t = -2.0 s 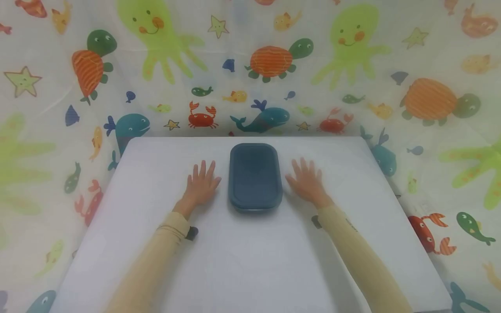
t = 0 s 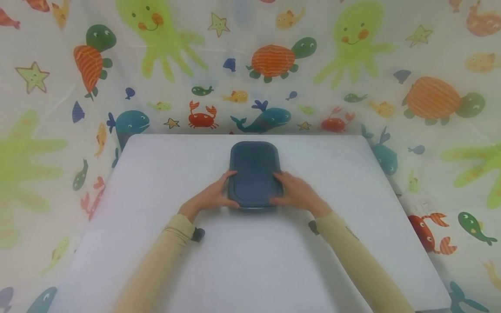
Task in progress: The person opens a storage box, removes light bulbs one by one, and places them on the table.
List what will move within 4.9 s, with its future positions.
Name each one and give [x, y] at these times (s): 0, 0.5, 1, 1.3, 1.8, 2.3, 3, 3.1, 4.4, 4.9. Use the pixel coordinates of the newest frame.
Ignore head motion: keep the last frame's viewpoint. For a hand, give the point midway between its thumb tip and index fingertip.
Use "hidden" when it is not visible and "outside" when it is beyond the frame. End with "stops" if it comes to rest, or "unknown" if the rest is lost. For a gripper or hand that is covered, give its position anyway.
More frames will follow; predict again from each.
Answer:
dark blue box lid: [255, 174] [255, 174] [255, 173] [255, 173] [255, 172] [254, 171] [249, 170] [248, 169] [236, 172] [217, 176]
right hand: [269, 188] [269, 192] [269, 191] [269, 191] [269, 190] [268, 189] [264, 188] [263, 189] [253, 192] [234, 196]

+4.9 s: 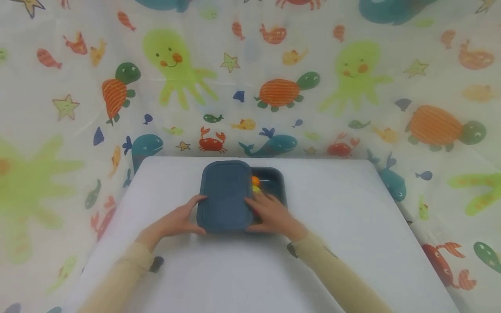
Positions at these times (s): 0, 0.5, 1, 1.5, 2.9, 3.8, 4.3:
dark blue box lid: [225, 196] [208, 202] [197, 205] [193, 211] [195, 209] stops
left hand: [201, 215] [181, 222] [170, 227] [167, 232] [169, 231] [173, 225] [192, 215]
right hand: [242, 215] [222, 220] [211, 225] [207, 232] [208, 231] [212, 226] [221, 210]

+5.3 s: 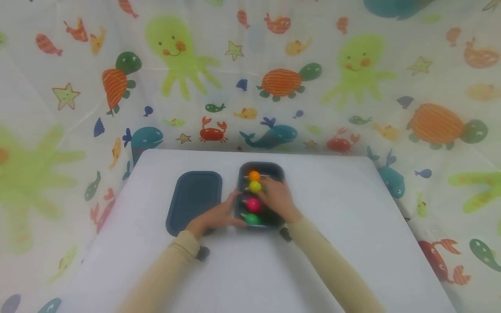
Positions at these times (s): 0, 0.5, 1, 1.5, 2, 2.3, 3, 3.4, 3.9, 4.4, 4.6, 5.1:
orange light bulb: [254, 176] [254, 176] [254, 176] [255, 171] [255, 169] [255, 169] [256, 170] [261, 167] [277, 155] [303, 147] [311, 151] [311, 163]
left hand: [239, 208] [240, 207] [241, 205] [243, 203] [243, 201] [242, 201] [243, 204] [244, 204] [240, 199] [244, 194] stops
right hand: [254, 187] [258, 176] [257, 172] [256, 169] [254, 169] [254, 169] [255, 171] [259, 168] [275, 154] [304, 148] [311, 152] [312, 164]

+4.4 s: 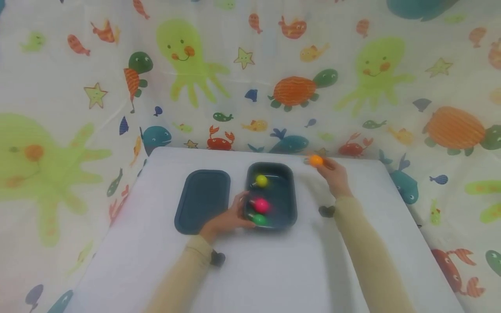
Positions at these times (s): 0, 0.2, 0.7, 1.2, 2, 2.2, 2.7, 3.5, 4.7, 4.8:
orange light bulb: [315, 161] [323, 165] [323, 178] [322, 182] [316, 189] [317, 190] [316, 184] stops
left hand: [247, 208] [247, 207] [248, 208] [247, 209] [238, 216] [239, 218] [238, 218] [238, 218] [240, 210] [240, 210]
right hand: [315, 162] [323, 166] [323, 178] [322, 183] [319, 189] [320, 189] [325, 189] [307, 170] [262, 173] [261, 174]

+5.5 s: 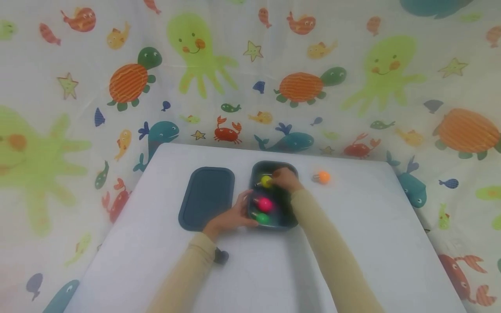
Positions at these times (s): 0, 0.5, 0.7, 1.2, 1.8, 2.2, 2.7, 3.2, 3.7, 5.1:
yellow light bulb: [266, 181] [266, 181] [266, 181] [266, 181] [270, 178] [277, 172] [291, 165] [310, 167] [321, 176] [325, 182]
right hand: [266, 180] [266, 182] [266, 182] [265, 183] [268, 180] [275, 172] [288, 165] [309, 168] [322, 178] [326, 184]

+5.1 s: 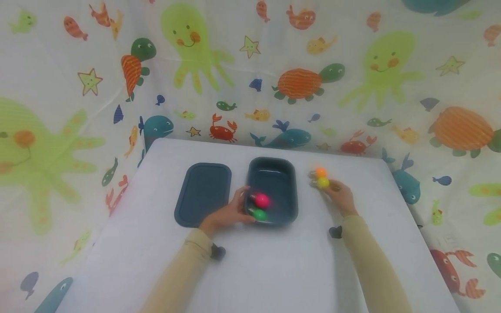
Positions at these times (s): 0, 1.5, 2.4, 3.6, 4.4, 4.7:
pink light bulb: [261, 201] [261, 201] [261, 201] [258, 201] [265, 185] [269, 175]
right hand: [323, 184] [278, 164] [263, 174] [259, 201] [259, 186] [263, 176]

